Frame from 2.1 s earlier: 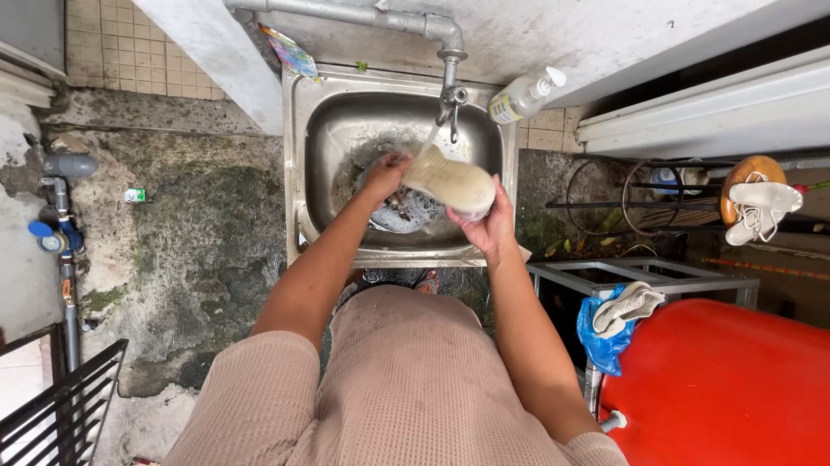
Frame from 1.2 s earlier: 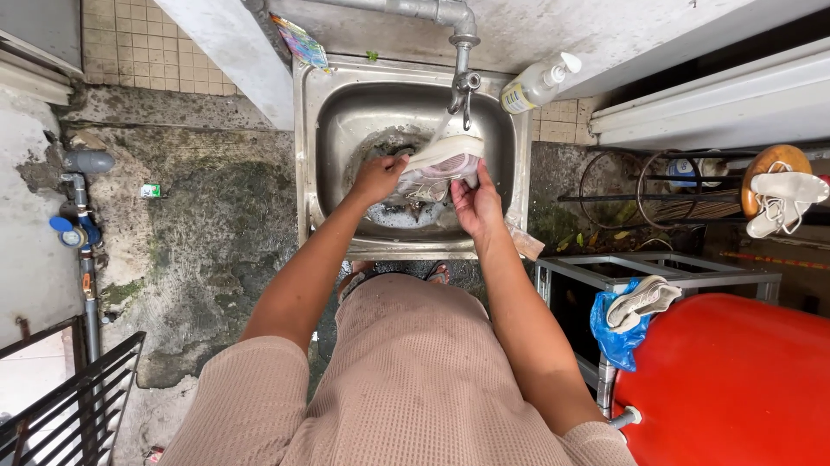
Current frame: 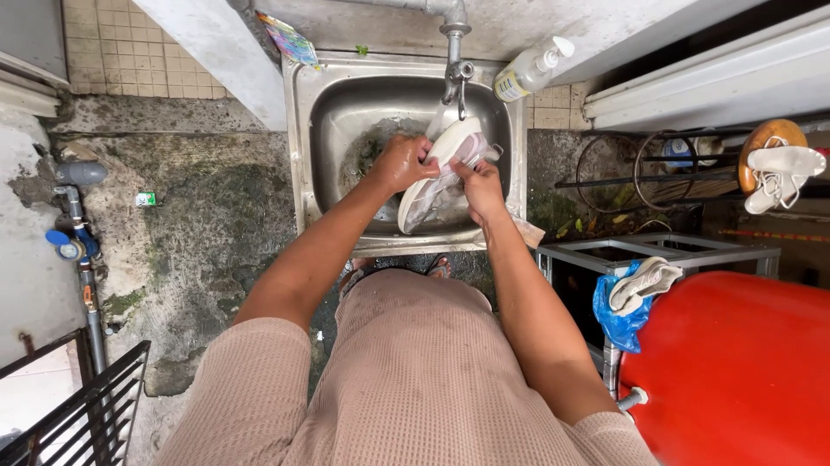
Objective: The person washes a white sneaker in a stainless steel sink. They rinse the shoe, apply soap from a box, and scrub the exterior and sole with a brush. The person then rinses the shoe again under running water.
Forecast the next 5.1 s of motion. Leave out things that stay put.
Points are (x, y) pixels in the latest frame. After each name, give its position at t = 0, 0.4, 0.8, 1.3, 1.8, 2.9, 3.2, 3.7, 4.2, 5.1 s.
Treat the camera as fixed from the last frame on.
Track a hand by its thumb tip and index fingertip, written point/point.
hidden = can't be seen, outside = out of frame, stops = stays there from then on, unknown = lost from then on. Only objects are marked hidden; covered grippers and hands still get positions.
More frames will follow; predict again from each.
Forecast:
white sneaker: (440, 173) (445, 168) (446, 164) (447, 145) (448, 144) (491, 155) (512, 156) (525, 160) (509, 160) (487, 197)
left hand: (438, 164)/(429, 150) (430, 172)/(429, 146) (433, 159)/(423, 148) (413, 161)/(424, 133) (400, 137)/(398, 137) (412, 145)/(418, 148) (430, 144)/(432, 148) (429, 148)/(429, 151) (509, 148)/(473, 151) (488, 258)/(473, 241)
right hand: (435, 153)/(446, 166) (439, 150)/(447, 155) (438, 153)/(441, 152) (444, 133)/(450, 138) (458, 139)/(468, 154) (533, 147)/(526, 160) (560, 156)/(549, 158) (576, 177)/(567, 176) (550, 187)/(542, 189) (504, 218)/(473, 228)

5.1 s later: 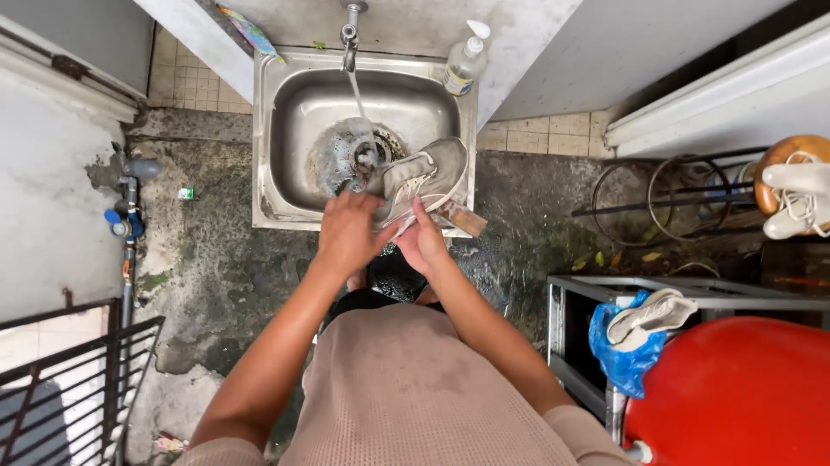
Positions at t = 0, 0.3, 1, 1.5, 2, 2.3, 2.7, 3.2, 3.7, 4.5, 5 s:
white sneaker: (420, 180) (412, 195) (425, 207) (423, 201) (414, 214) stops
wooden scrub brush: (466, 220) (457, 221) (497, 243) (478, 226) (358, 116) (368, 108) (371, 119) (368, 117) (382, 125) (410, 173) (410, 173)
colorful detergent packet: (250, 32) (250, 32) (250, 32) (250, 32) (250, 32) (250, 32) (250, 32) (250, 32) (250, 32) (249, 48) (410, 199)
left hand: (396, 227)/(383, 209) (382, 228)/(386, 225) (398, 241)/(390, 226) (403, 225)/(399, 204) (258, 226)/(255, 211) (210, 261)/(208, 255) (204, 237)/(201, 230) (212, 239)/(209, 234) (207, 240)/(205, 235) (242, 41)/(244, 38) (410, 178)/(412, 176)
right hand: (420, 192)/(389, 201) (428, 227)/(436, 216) (490, 253)/(505, 255) (483, 238)/(469, 231) (360, 113)/(360, 127) (369, 104)/(367, 118) (376, 113)/(372, 129) (373, 138)/(376, 112) (391, 139)/(384, 117) (470, 168)/(477, 162) (387, 220)/(417, 179)

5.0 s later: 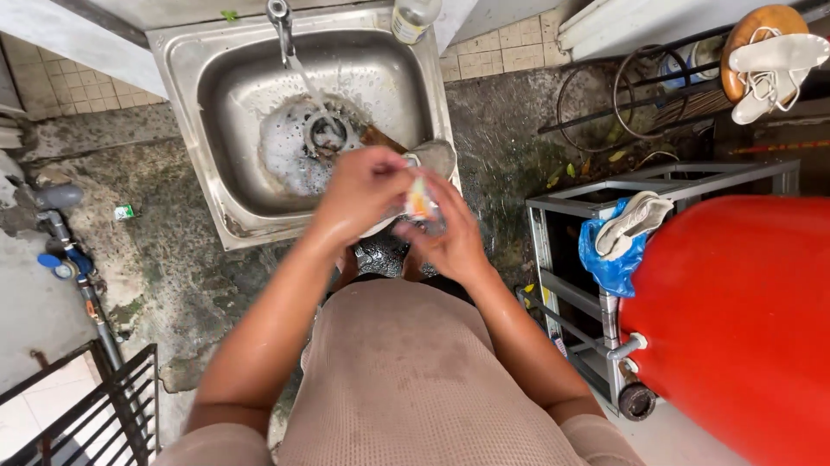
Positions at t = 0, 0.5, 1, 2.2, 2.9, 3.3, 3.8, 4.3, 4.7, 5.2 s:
white sneaker: (421, 172) (421, 172) (421, 172) (421, 172) (421, 172) (421, 172) (421, 172) (421, 172) (421, 172) (403, 183)
wooden scrub brush: (381, 140) (381, 140) (381, 140) (381, 140) (381, 140) (381, 140) (381, 140) (381, 140) (372, 144) (461, 124)
colorful detergent packet: (418, 198) (484, 193) (474, 191) (478, 172) (471, 187) (296, 118) (116, 11) (146, 24) stops
left hand: (413, 177)/(412, 171) (477, 194)/(476, 196) (470, 180)/(471, 190) (472, 153)/(470, 163) (458, 170)/(466, 179) (295, 262)/(298, 257) (205, 390)/(216, 380) (175, 354)/(187, 344) (190, 284)/(193, 274) (426, 203)/(406, 188)
right hand: (396, 226)/(419, 174) (474, 204)/(470, 206) (464, 202)/(463, 204) (493, 175)/(492, 176) (477, 167)/(482, 175) (311, 109)/(308, 105) outside (228, 172)/(239, 168) (371, 163)/(387, 140) (462, 130)/(463, 119)

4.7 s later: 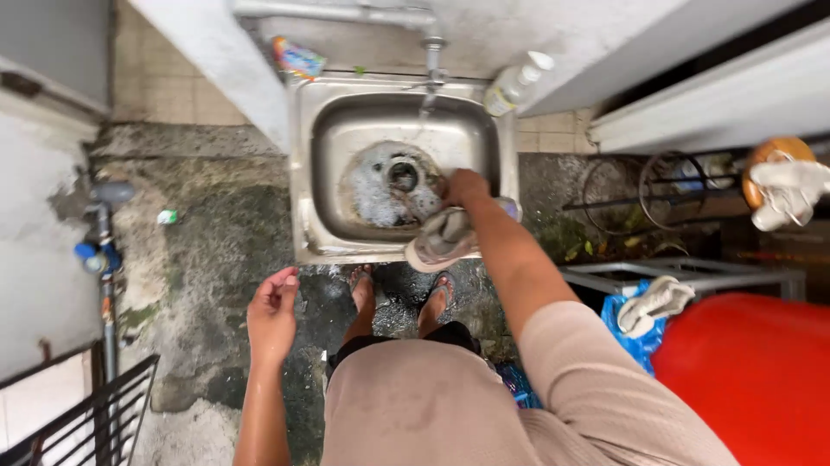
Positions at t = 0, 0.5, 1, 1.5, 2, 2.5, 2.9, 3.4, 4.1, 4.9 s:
white sneaker: (454, 236) (470, 227) (462, 239) (468, 247) (478, 239) (471, 247) (462, 247) (465, 252) (473, 246) (474, 244)
wooden scrub brush: (444, 189) (548, 184) (551, 247) (541, 240) (501, 261) (530, 241) (526, 238) (531, 239) (501, 261) (518, 245)
left hand: (293, 279)/(293, 270) (506, 246)/(481, 231) (477, 200)/(483, 230) (484, 195)/(497, 237) (508, 182)/(512, 220) (498, 184)/(473, 202) (485, 184)/(461, 204) (477, 187)/(470, 204) (476, 187)/(503, 213) (478, 185)/(522, 222)
right hand: (442, 205)/(458, 188) (555, 189)/(552, 179) (550, 251)/(562, 232) (535, 242)/(555, 226) (491, 266)/(507, 247) (533, 242)/(541, 240) (529, 237)/(536, 237) (526, 236)/(533, 234) (486, 266)/(503, 245) (509, 242)/(521, 240)

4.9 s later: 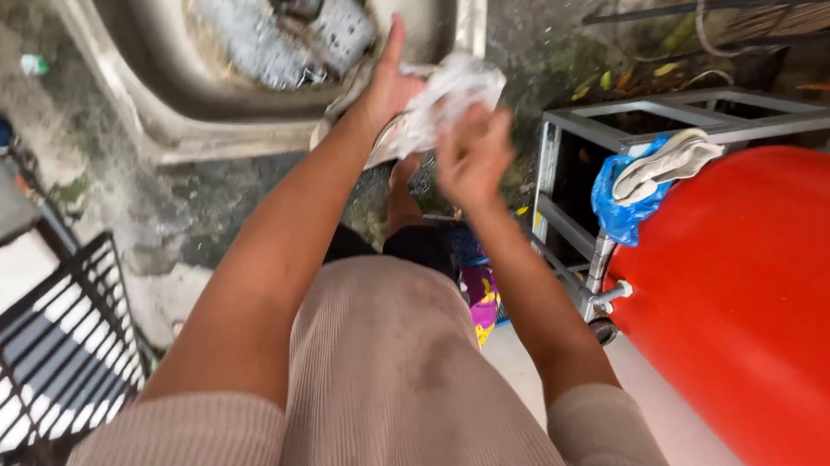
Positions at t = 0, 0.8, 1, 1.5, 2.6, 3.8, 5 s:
wooden scrub brush: (467, 127) (493, 109) (502, 111) (471, 97) (488, 119) (450, 143) (486, 108)
left hand: (397, 17)/(480, 80) (397, 22)/(461, 50) (397, 14)/(469, 65) (398, 9)/(453, 18) (388, 33)/(435, 57) (392, 18)/(447, 64) (370, 27)/(429, 53)
right hand: (448, 126)/(471, 120) (479, 110)/(509, 88) (486, 114)/(518, 92) (456, 108)/(472, 89) (479, 112)/(499, 130) (439, 150)/(467, 125) (472, 114)/(484, 106)

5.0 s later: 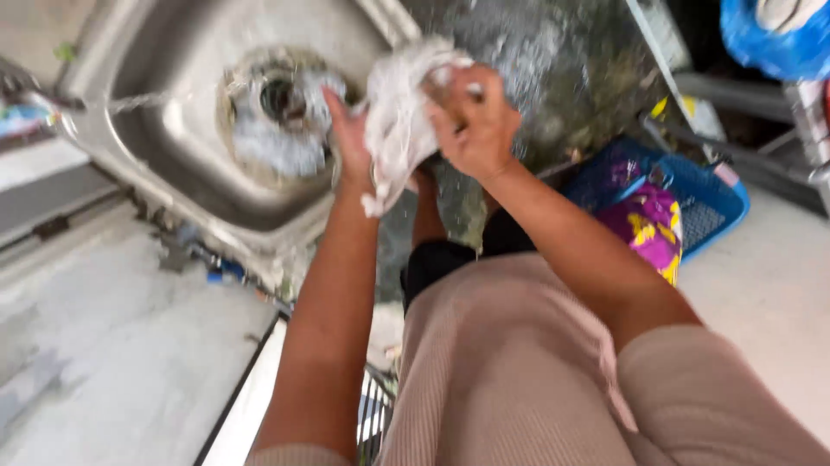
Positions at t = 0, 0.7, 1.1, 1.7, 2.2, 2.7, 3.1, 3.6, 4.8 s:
white sneaker: (401, 119) (398, 106) (405, 101) (392, 101) (396, 124) (401, 113) (405, 98) (404, 140) (409, 152)
wooden scrub brush: (447, 91) (439, 98) (459, 28) (435, 94) (600, 43) (593, 99) (589, 109) (552, 128) (476, 54)
left hand: (327, 92)/(390, 68) (326, 79)/(408, 52) (322, 65)/(415, 50) (309, 64)/(411, 41) (375, 92)/(391, 106) (308, 109)/(337, 107) (311, 104)/(360, 97) (390, 145)/(406, 152) (429, 143)/(415, 140)
right hand: (433, 108)/(447, 89) (426, 113)/(442, 71) (442, 29)/(463, 13) (422, 112)/(428, 84) (594, 45)/(616, 24) (600, 89)/(596, 89) (601, 95)/(591, 102) (563, 116)/(556, 118) (486, 57)/(467, 51)

